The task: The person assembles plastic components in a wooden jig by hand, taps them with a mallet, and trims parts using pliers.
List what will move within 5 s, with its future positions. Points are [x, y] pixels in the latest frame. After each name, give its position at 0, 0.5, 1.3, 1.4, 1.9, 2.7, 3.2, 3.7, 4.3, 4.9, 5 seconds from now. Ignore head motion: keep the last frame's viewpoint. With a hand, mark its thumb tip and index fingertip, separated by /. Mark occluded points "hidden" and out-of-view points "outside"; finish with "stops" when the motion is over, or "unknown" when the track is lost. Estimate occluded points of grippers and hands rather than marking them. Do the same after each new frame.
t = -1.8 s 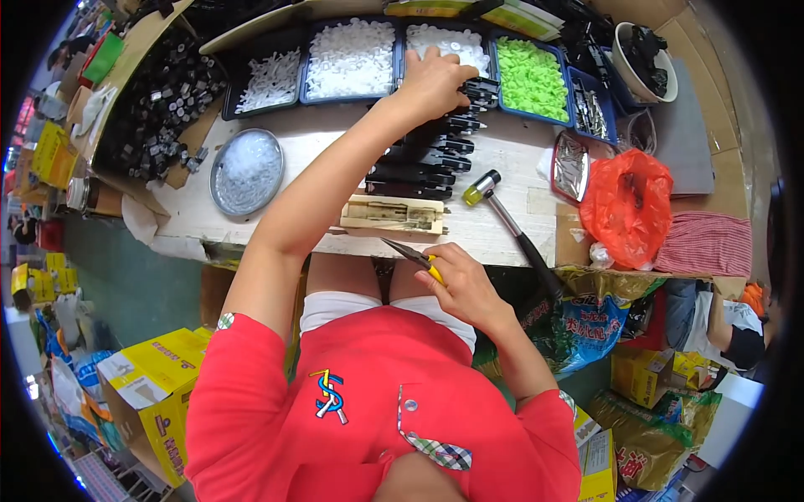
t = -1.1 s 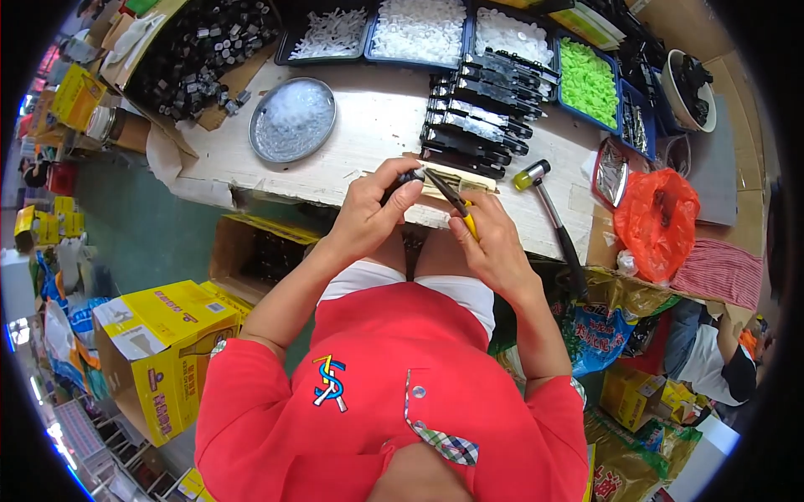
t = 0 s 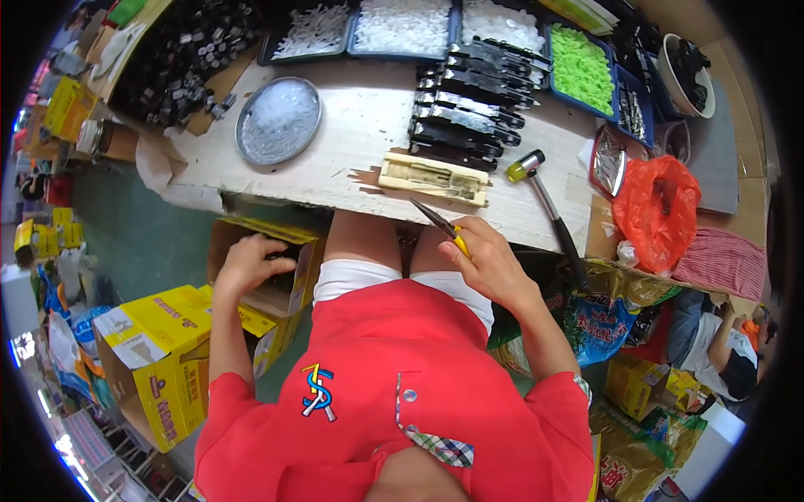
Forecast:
yellow-handled pliers: [450, 231] [473, 232] [450, 204] [450, 205] [431, 230] [486, 217] [484, 194] [452, 193] [546, 212] [572, 198] [572, 198]
black plastic assembly: hidden [493, 63] [394, 185] [393, 186] [351, 244] hidden hidden hidden hidden hidden hidden
black plastic assembly: hidden hidden hidden hidden hidden [472, 80] [384, 131] [391, 176] [404, 195] [433, 207] [441, 207]
left hand: [288, 264]/[280, 250] [498, 99]/[503, 88] [407, 188]/[403, 165] [406, 190]/[403, 166] [374, 206]/[388, 216] [476, 143]/[489, 122] [390, 109]/[398, 83] [408, 180]/[409, 160] [416, 202]/[423, 191] [441, 209]/[453, 200] [449, 210]/[460, 200]
right hand: [443, 249]/[454, 245] [467, 244]/[477, 237] [444, 221]/[452, 207] [443, 224]/[452, 210] [433, 250]/[445, 245] [478, 234]/[488, 227] [474, 210]/[481, 200] [445, 208]/[451, 192] [535, 222]/[543, 222] [570, 208]/[580, 205] [576, 205]/[584, 200]

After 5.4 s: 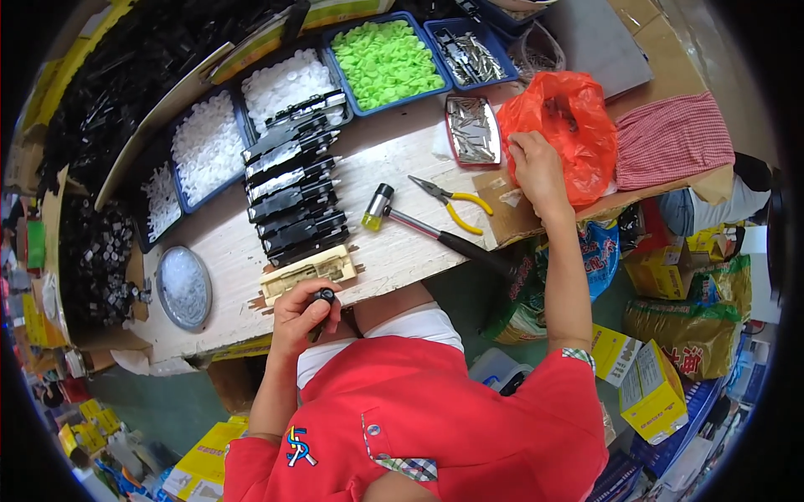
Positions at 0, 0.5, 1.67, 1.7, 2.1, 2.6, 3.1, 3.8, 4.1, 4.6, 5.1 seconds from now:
black plastic assembly: [320, 302] [335, 293] [324, 295] [324, 293] [332, 291] [340, 299] [329, 304] [321, 310] [343, 293] [336, 313] [329, 312]
left hand: [325, 304]/[335, 287] [340, 297]/[350, 282] [329, 298]/[338, 283] [329, 296]/[339, 281] [337, 293]/[347, 278] [346, 303]/[354, 285] [332, 304]/[340, 288] [323, 309]/[334, 291] [348, 301]/[357, 284] [355, 324]/[353, 298] [347, 319]/[341, 295]
right hand: [515, 148]/[515, 140] [482, 112]/[482, 108] [454, 129]/[451, 124] [466, 127]/[463, 122] [497, 159]/[515, 160] [601, 101]/[598, 101] [516, 162]/[512, 154] [549, 142]/[550, 140] [454, 192]/[452, 191] [352, 312]/[356, 304] [343, 308]/[345, 303]

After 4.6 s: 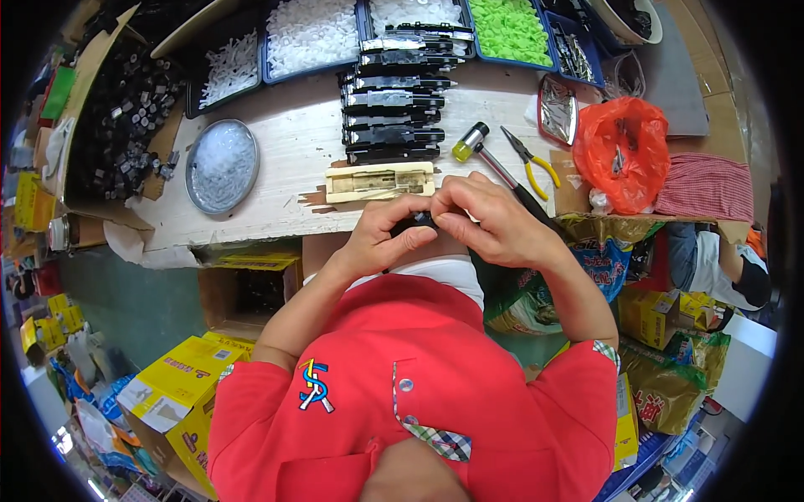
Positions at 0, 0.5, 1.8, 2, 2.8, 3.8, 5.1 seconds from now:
black plastic assembly: [413, 223] [408, 219] [404, 225] [405, 222] [390, 211] [366, 239] [374, 243]
small metal pin: hidden hidden hidden hidden hidden [475, 167] [389, 242]
left hand: [433, 239]/[437, 213] [426, 231]/[426, 206] [422, 236]/[423, 210] [421, 235]/[421, 210] [397, 221]/[404, 201] [379, 253]/[384, 237] [390, 255]/[389, 236]
right hand: [443, 222]/[448, 215] [434, 215]/[436, 212] [443, 229]/[431, 219] [443, 230]/[435, 216] [587, 137]/[586, 125] [485, 186]/[481, 172] [402, 248]/[400, 236]

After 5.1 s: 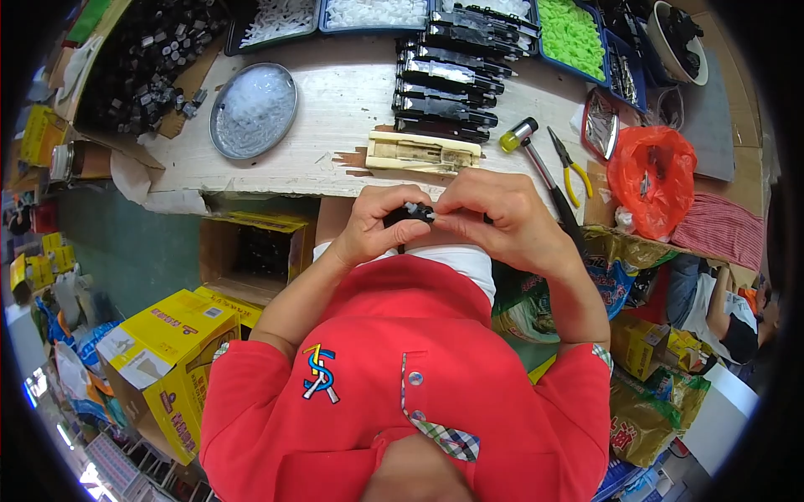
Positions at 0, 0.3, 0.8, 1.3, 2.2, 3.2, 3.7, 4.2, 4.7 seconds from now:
yellow-handled pliers: [568, 164] [568, 164] [568, 164] [568, 164] [568, 164] [589, 171] [466, 213] [457, 200] [467, 216]
black plastic assembly: [411, 216] [410, 215] [412, 204] [420, 202] [434, 197] [409, 214] [406, 209] [416, 235] [399, 199]
small metal pin: [433, 216] [446, 207] [447, 196] [443, 195] [453, 193] [442, 174] [435, 173] [445, 186] [419, 179]
left hand: [427, 231]/[428, 212] [426, 231]/[427, 213] [429, 221]/[426, 197] [440, 214]/[435, 188] [450, 211]/[443, 186] [433, 183]/[449, 174] [427, 186]/[438, 170] [437, 197]/[453, 180] [416, 198]/[420, 175]
right hand: [446, 225]/[446, 211] [460, 215]/[459, 198] [460, 203]/[454, 193] [454, 204]/[455, 192] [458, 197]/[468, 193] [588, 165]/[581, 165] [474, 213]/[466, 207] [460, 203]/[440, 192] [455, 221]/[456, 221]

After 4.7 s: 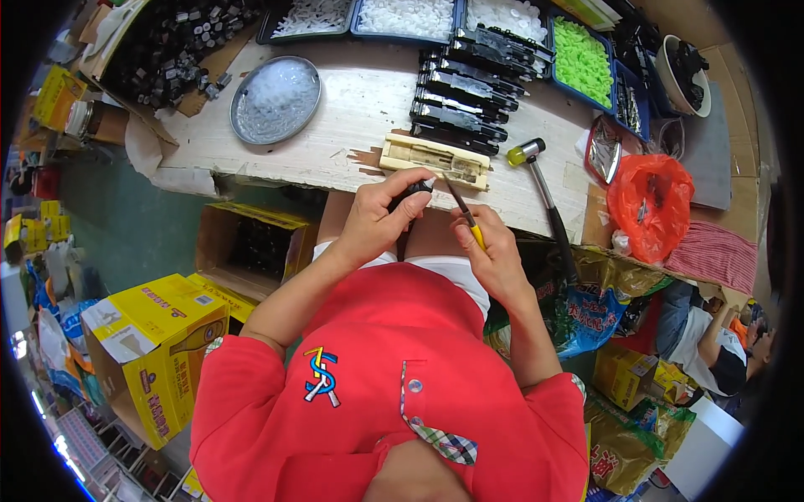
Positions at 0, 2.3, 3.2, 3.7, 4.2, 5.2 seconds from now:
yellow-handled pliers: [471, 223] [494, 201] [476, 163] [462, 189] [465, 190] [471, 157]
black plastic assembly: hidden hidden [408, 151] [387, 199] hidden hidden
left hand: [426, 199]/[430, 179] [444, 104]/[445, 85] [428, 154]/[427, 139] [414, 160]/[423, 162] [303, 234]/[302, 212] [412, 146]/[417, 128]
right hand: [459, 226]/[460, 228] [473, 223]/[479, 214] [462, 188]/[469, 175] [453, 213]/[463, 206] [447, 217]/[455, 211] [458, 183]/[461, 166]

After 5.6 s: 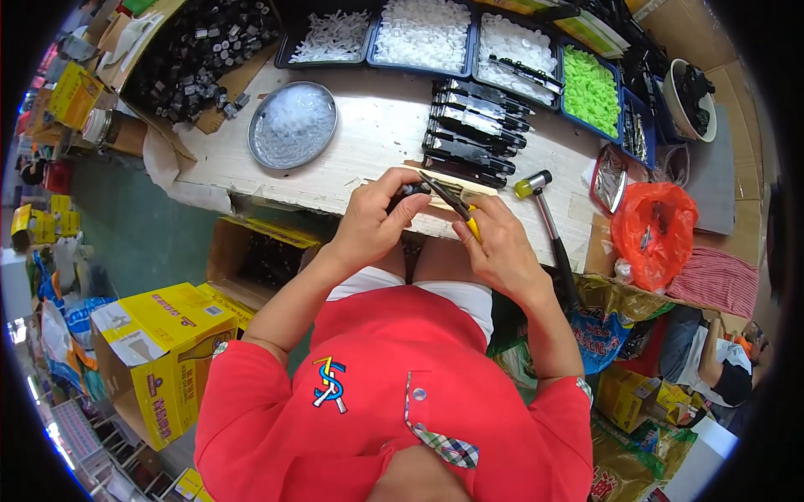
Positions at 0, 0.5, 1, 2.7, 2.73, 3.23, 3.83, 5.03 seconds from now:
yellow-handled pliers: [464, 212] [420, 245] [491, 227] [437, 234] [429, 236] [471, 229] [470, 198] [462, 233]
black plastic assembly: [403, 197] [344, 265] hidden hidden hidden hidden hidden hidden
left hand: [427, 197]/[425, 181] [368, 242]/[373, 250] [472, 170]/[476, 158] [381, 206]/[394, 217] [376, 210]/[389, 221] [476, 156]/[485, 130] [415, 175]/[418, 155] [409, 199]/[405, 178]
right hand: [456, 227]/[466, 216] [425, 261]/[436, 251] [481, 243]/[490, 236] [431, 254]/[444, 245] [425, 258]/[439, 247] [464, 244]/[473, 237] [464, 212]/[469, 199] [452, 249]/[463, 241]

